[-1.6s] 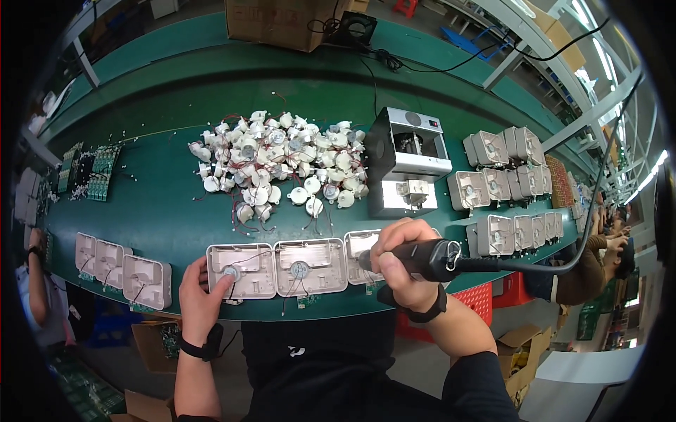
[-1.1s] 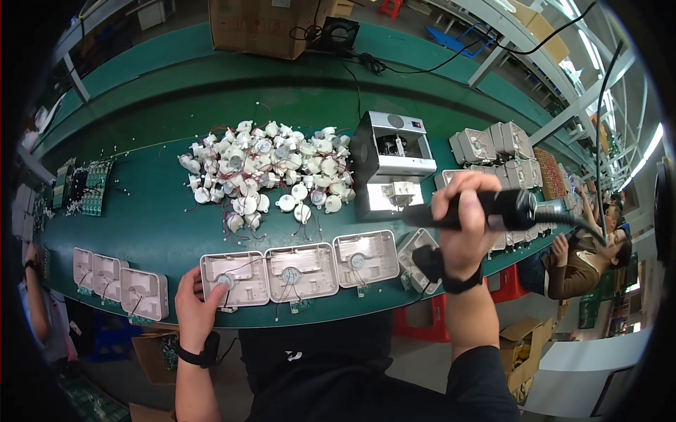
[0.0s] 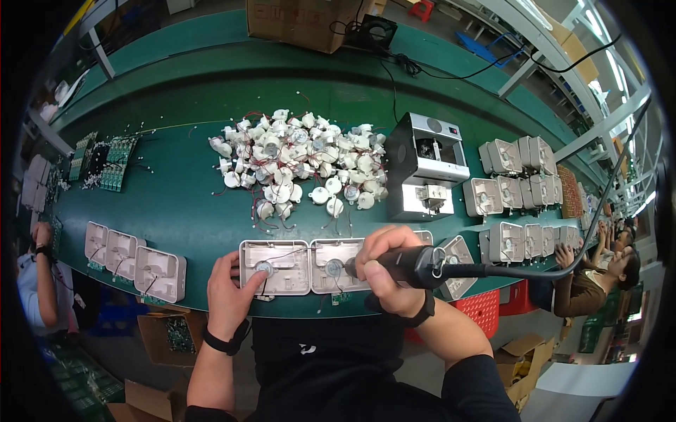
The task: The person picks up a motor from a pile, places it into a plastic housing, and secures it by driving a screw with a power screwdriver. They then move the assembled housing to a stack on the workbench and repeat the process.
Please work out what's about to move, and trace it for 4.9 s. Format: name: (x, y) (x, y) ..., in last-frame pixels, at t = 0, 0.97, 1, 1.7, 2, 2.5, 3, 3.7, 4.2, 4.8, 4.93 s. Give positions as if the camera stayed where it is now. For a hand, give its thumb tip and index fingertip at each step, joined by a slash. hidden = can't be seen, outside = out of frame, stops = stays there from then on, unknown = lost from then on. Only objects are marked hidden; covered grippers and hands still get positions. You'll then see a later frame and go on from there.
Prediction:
black power screwdriver: (401, 267) (468, 252) (453, 261) (362, 272) (453, 251) (488, 199) (310, 261) (320, 279) (322, 279) (301, 256) (288, 251)
white plastic housing with motor: (275, 267) (276, 268) (276, 268) (267, 268) (275, 269) (273, 270) (256, 275) (234, 277) (236, 274) (242, 274) (246, 270)
left hand: (262, 275)/(244, 255) (262, 273)/(243, 253) (262, 273)/(243, 254) (266, 274)/(245, 255) (263, 275)/(244, 255) (259, 275)/(240, 257) (267, 272)/(246, 255) (278, 285)/(262, 268) (277, 284)/(264, 267) (267, 272)/(245, 242) (267, 270)/(247, 241)
right hand: (358, 270)/(371, 253) (467, 237)/(462, 223) (444, 253)/(443, 233) (317, 274)/(327, 258) (423, 241)/(427, 231) (488, 175)/(485, 174) (267, 271)/(273, 252) (285, 289)/(291, 261) (279, 287)/(285, 263) (260, 263)/(265, 246) (260, 260)/(266, 244)

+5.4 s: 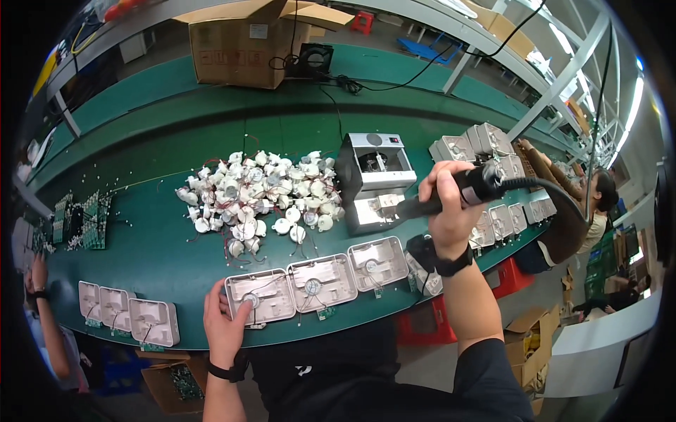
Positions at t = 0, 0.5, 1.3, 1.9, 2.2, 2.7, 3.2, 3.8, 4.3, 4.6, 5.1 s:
black power screwdriver: (449, 194) (345, 257) (211, 290) (186, 303) (191, 301) (207, 296) (211, 295) (211, 276) (511, 94) (413, 142) (404, 166)
white plastic housing with motor: (261, 296) (260, 296) (228, 314) (219, 307) (219, 307) (236, 306) (257, 290) (275, 277) (260, 295) stops
left hand: (246, 306)/(225, 282) (256, 305)/(232, 280) (264, 302)/(237, 275) (253, 312)/(245, 303) (253, 311)/(244, 304) (262, 307)/(232, 280) (260, 302)/(240, 280) (242, 294)/(228, 276) (236, 297)/(220, 282) (230, 307)/(213, 285) (229, 307)/(212, 287)
right hand: (440, 175)/(439, 174) (364, 229)/(363, 222) (216, 297)/(213, 282) (225, 298)/(228, 279) (225, 300)/(228, 281) (219, 302)/(218, 285) (210, 303)/(213, 288) (195, 289)/(206, 271) (455, 80)/(463, 91) (399, 116)/(399, 132) (397, 154)/(401, 161)

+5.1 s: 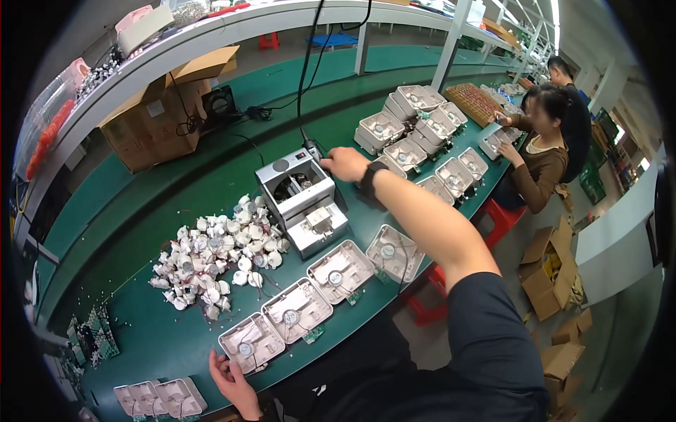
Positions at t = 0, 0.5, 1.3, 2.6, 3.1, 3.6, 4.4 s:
black power screwdriver: (325, 172) (356, 197) stops
white plastic housing with motor: (341, 271) (341, 271) (341, 271) (341, 271) (346, 280) (368, 295) (382, 170)
white plastic housing with motor: (395, 253) (395, 253) (407, 261) (395, 251) (394, 251) (419, 265) (413, 147)
left hand: (233, 363)/(212, 351) (245, 364)/(221, 350) (254, 365)/(224, 346) (324, 370)/(305, 348) (316, 372)/(299, 352) (288, 373)/(269, 357) (263, 375)/(243, 367)
right hand: (321, 160)/(329, 164) (414, 260)/(424, 256) (431, 254)/(432, 243) (373, 284)/(368, 275) (375, 280)/(384, 278) (398, 285)/(408, 287) (401, 160)/(405, 160)

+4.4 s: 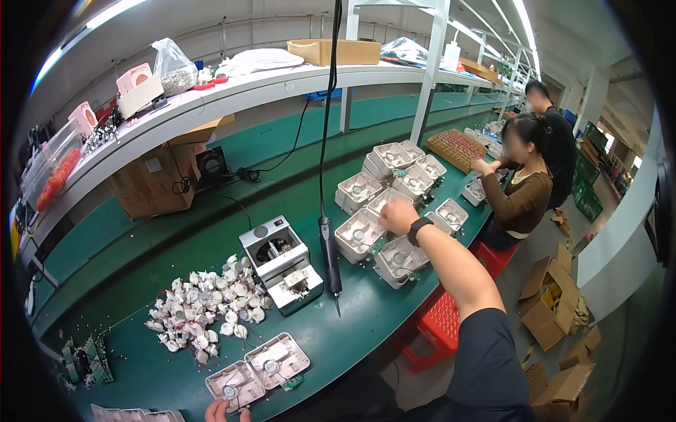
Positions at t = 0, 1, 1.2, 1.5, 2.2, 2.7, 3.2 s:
white plastic housing with motor: (236, 386) (236, 386) (236, 386) (236, 386) (261, 391) (365, 220) (362, 219)
white plastic housing with motor: (277, 360) (277, 360) (277, 360) (277, 360) (305, 342) (404, 195) (393, 195)
left hand: (245, 412)/(227, 403) (216, 408)/(200, 400) (216, 414)/(199, 407) (223, 410)/(206, 401) (207, 406)/(206, 398) (217, 404)/(208, 400) (221, 403)/(211, 399)
right hand: (381, 219)/(385, 219) (359, 273)/(357, 264) (358, 276)/(356, 270) (317, 338)/(323, 335) (295, 373)/(302, 374) (387, 209)/(397, 211) (381, 208)/(389, 209)

